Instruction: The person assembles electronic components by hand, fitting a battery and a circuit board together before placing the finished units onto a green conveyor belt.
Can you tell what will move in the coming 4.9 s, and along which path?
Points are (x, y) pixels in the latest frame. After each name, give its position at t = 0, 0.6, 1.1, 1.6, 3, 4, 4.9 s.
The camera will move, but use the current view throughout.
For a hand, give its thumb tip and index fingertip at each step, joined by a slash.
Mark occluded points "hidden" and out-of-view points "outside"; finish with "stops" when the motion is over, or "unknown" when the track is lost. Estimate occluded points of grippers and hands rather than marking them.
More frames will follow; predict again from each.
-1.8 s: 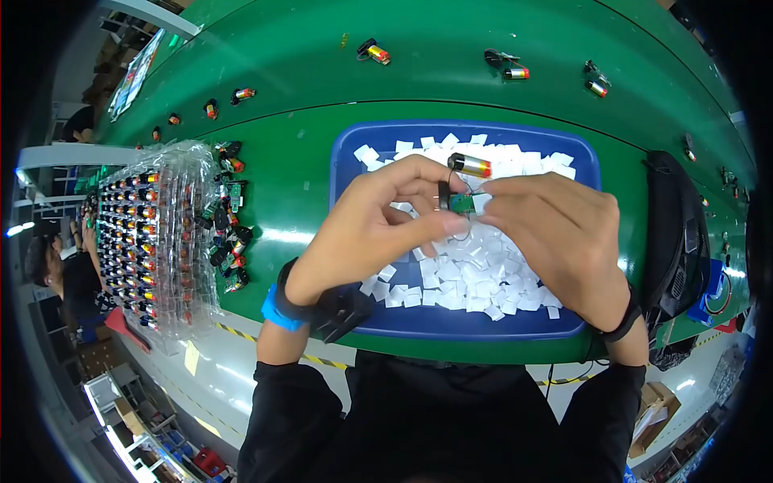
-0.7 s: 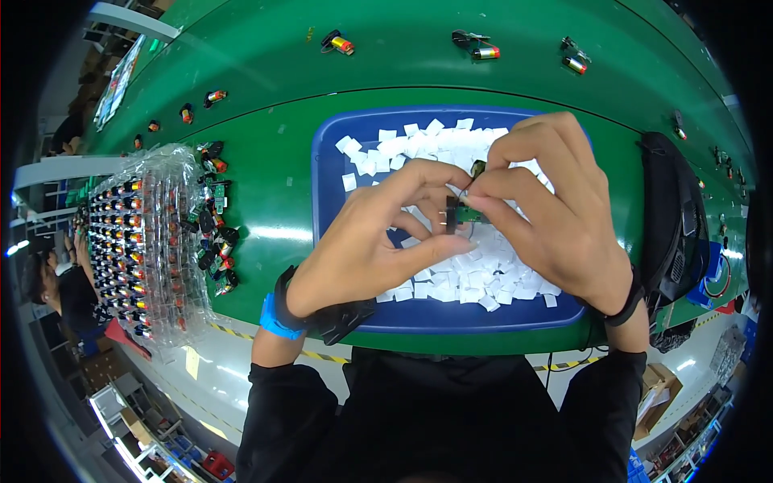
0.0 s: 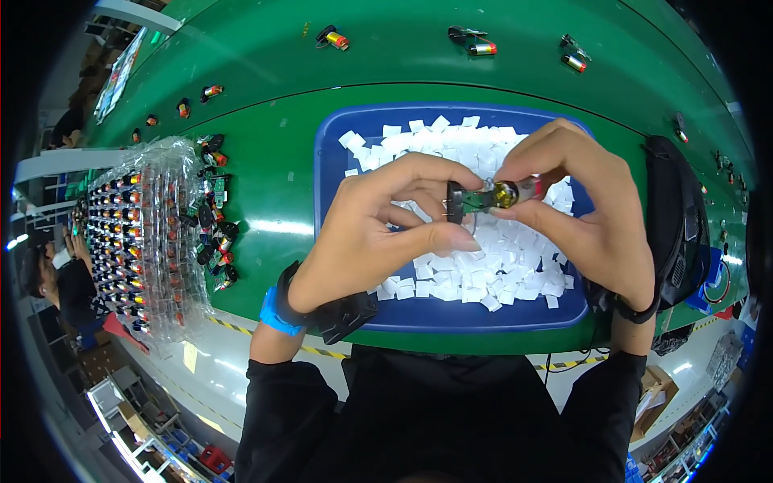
battery and circuit board assembly: (483, 198) (468, 222) (456, 206) (453, 205) (459, 201) (467, 168) (357, 50)
left hand: (467, 244)/(469, 180) (452, 206)/(463, 199) (452, 208)/(471, 181) (459, 229)/(475, 179) (450, 224)/(446, 166) (460, 165)/(464, 155) (369, 38)/(356, 55)
right hand: (508, 217)/(514, 179) (495, 243)/(494, 217) (495, 234)/(488, 206) (498, 227)/(490, 197) (480, 233)/(499, 178) (498, 206)/(495, 158) (515, 213)/(527, 186)

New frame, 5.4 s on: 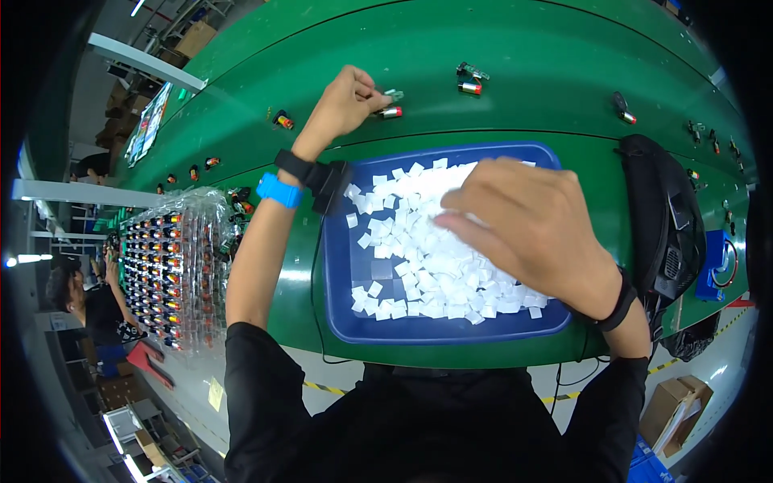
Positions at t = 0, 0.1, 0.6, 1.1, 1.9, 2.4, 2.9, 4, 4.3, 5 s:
battery and circuit board assembly: (336, 117) (331, 119) (293, 131) stops
battery and circuit board assembly: (389, 104) (413, 109) (409, 194) (398, 192) (420, 215) (397, 218) (395, 223) (403, 213) (410, 216) (409, 220)
left hand: (386, 95)/(372, 87) (400, 114)/(386, 95) (385, 197)/(381, 180) (415, 220)/(414, 196) (420, 235)/(422, 223) (395, 198)/(423, 193) (420, 244)/(431, 212) (424, 238)/(404, 194) (421, 233)/(413, 198) (417, 225)/(424, 219)
right hand: (453, 232)/(465, 218) (465, 185)/(477, 165) (463, 218)/(455, 205) (461, 206)/(458, 189) (448, 235)/(450, 208) (442, 244)/(440, 224) (459, 233)/(441, 221) (429, 229)/(441, 196) (434, 224)/(457, 179) (437, 245)/(434, 214)

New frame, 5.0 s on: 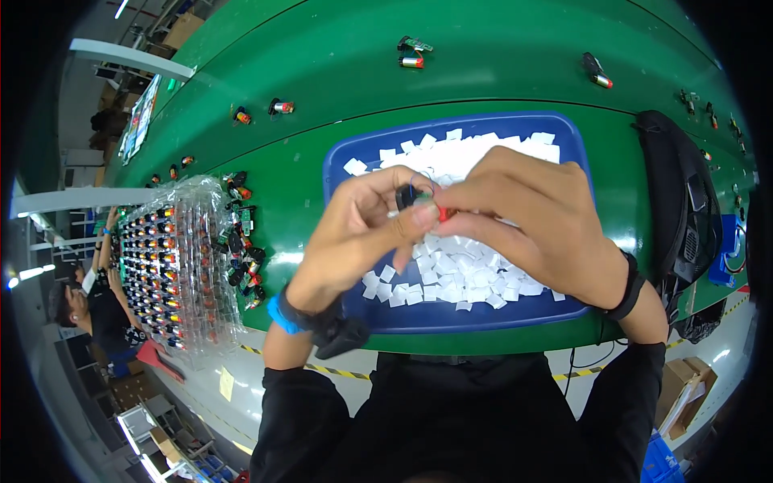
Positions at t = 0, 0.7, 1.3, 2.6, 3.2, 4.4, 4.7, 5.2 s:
battery and circuit board assembly: (423, 203) (311, 105) stops
battery and circuit board assembly: (413, 53) (416, 56) (433, 176) (436, 197) (443, 192) (419, 221) (418, 221) (425, 214)
left hand: (430, 208)/(437, 199) (418, 47)/(400, 37) (414, 186)/(407, 155) (429, 216)/(437, 197) (420, 208)/(425, 194) (417, 200)/(443, 200) (418, 199)/(453, 196) (429, 247)/(444, 198)
right hand: (456, 230)/(451, 195) (491, 195)/(500, 161) (470, 197)/(476, 182) (463, 209)/(459, 170) (477, 188)/(466, 160) (466, 242)/(454, 225) (472, 233)/(457, 223) (472, 219)/(459, 205)

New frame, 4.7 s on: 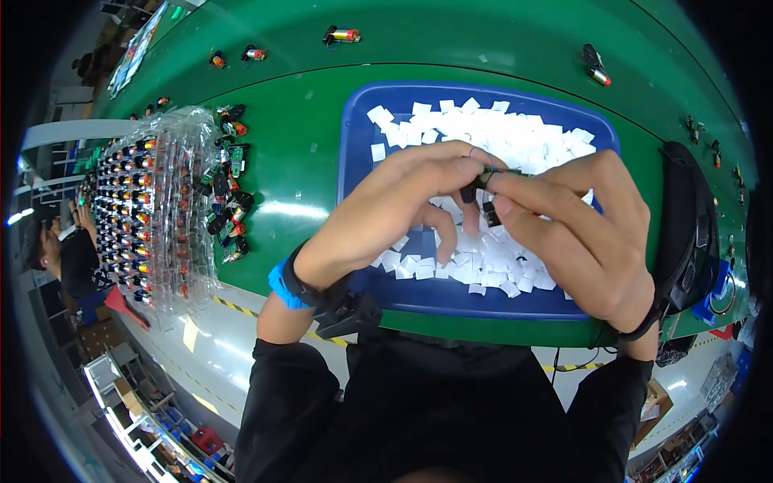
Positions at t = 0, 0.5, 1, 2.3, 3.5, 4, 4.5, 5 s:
battery and circuit board assembly: (483, 193) (488, 186) (493, 177) (384, 26) stops
battery and circuit board assembly: (597, 65) (597, 65) (597, 65) (597, 65) (482, 158) (470, 152) (489, 187) (491, 214)
left hand: (473, 167)/(504, 172) (468, 223)/(492, 172) (477, 199)/(482, 140) (436, 11)/outside (486, 173)/(510, 152) (465, 184)/(466, 151) (471, 209)/(468, 173) (459, 204)/(459, 190)
right hand: (523, 217)/(519, 205) (524, 202)/(523, 185) (511, 221)/(525, 195) (504, 216)/(507, 174) (549, 192)/(548, 176) (520, 189)/(523, 167) (521, 167)/(513, 128) (496, 224)/(511, 186)

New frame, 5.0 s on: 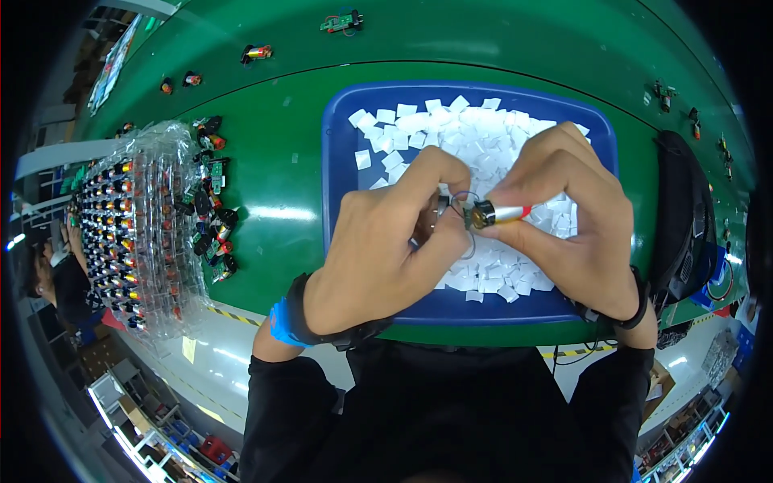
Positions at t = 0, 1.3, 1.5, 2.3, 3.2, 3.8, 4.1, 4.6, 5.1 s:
battery and circuit board assembly: (483, 214) (464, 205) (473, 194) (518, 210) (488, 107) (405, 36) (371, 15) outside outside
battery and circuit board assembly: (223, 268) (223, 268) (223, 268) (223, 268) (223, 268) (223, 268) (237, 266) (498, 175) (498, 159)
left hand: (451, 216)/(451, 200) (480, 232)/(485, 183) (472, 216)/(468, 167) (468, 217)/(476, 167) (483, 125)/(462, 95) (212, 255)/(193, 255) (240, 267)/(233, 276) (472, 175)/(477, 212) (486, 164)/(459, 109)
right hand: (492, 234)/(507, 197) (510, 215)/(505, 198) (520, 212)/(530, 180) (505, 210)/(499, 189) (514, 218)/(519, 163) (527, 202)/(528, 166) (514, 213)/(511, 181) (509, 217)/(539, 179) (527, 189)/(539, 173)

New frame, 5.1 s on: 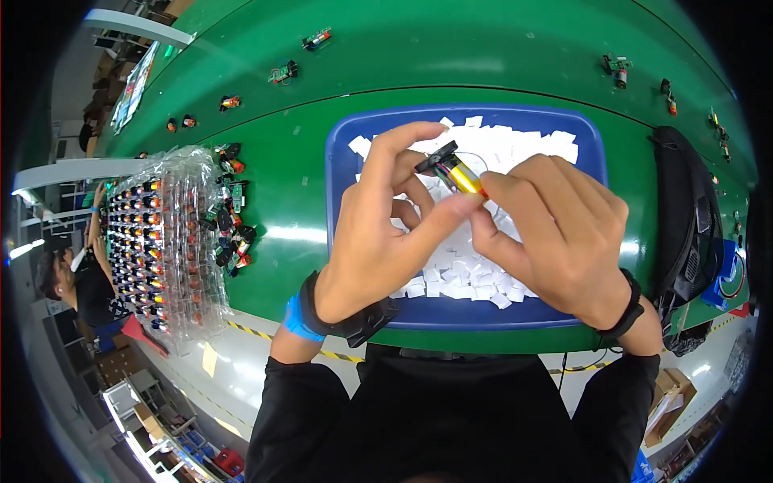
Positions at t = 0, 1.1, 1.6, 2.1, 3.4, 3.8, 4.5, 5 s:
battery and circuit board assembly: (454, 171) (456, 185) (446, 166) (451, 168) (465, 204) (448, 217) (442, 200) (447, 195)
left hand: (452, 177)/(431, 131) (413, 214)/(444, 156) (430, 185)/(441, 157) (434, 178)/(442, 174) (465, 236)/(443, 175) (450, 239)/(416, 160) (445, 226)/(454, 164) (464, 222)/(459, 179)
right hand: (499, 197)/(502, 180) (492, 196)/(497, 170) (493, 174)/(495, 136) (494, 210)/(492, 194) (496, 229)/(493, 191) (487, 239)/(492, 211) (491, 223)/(485, 206) (481, 216)/(485, 199)

